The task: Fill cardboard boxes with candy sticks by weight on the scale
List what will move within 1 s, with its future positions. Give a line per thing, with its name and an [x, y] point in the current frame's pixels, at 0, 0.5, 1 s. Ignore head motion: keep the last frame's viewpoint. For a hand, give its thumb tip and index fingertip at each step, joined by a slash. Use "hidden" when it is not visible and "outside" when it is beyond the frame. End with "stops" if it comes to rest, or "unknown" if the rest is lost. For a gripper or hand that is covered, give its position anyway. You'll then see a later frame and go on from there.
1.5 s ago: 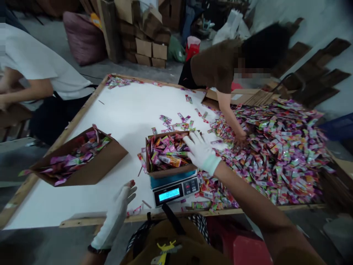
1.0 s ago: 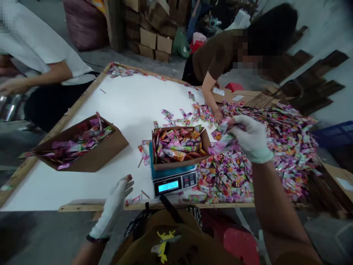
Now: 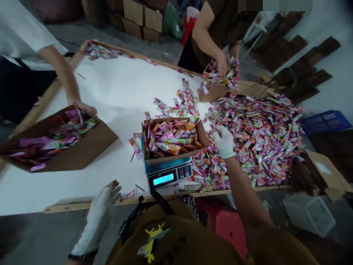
left hand: [112, 184]/[114, 183] [126, 181]/[126, 180] [131, 179]/[131, 178]
right hand: [210, 134]/[207, 131] [206, 163]/[208, 163] unknown

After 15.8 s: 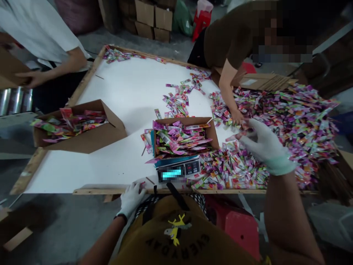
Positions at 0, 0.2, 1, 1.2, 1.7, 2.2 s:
handful of candy sticks: hidden hidden hidden hidden [190, 129] [242, 122]

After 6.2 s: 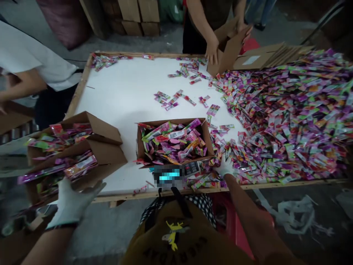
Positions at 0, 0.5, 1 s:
cardboard box of candy sticks: hidden [66, 156] [62, 142]
right hand: [216, 164]/[224, 153] [238, 159]/[236, 157] [225, 134]/[226, 128]

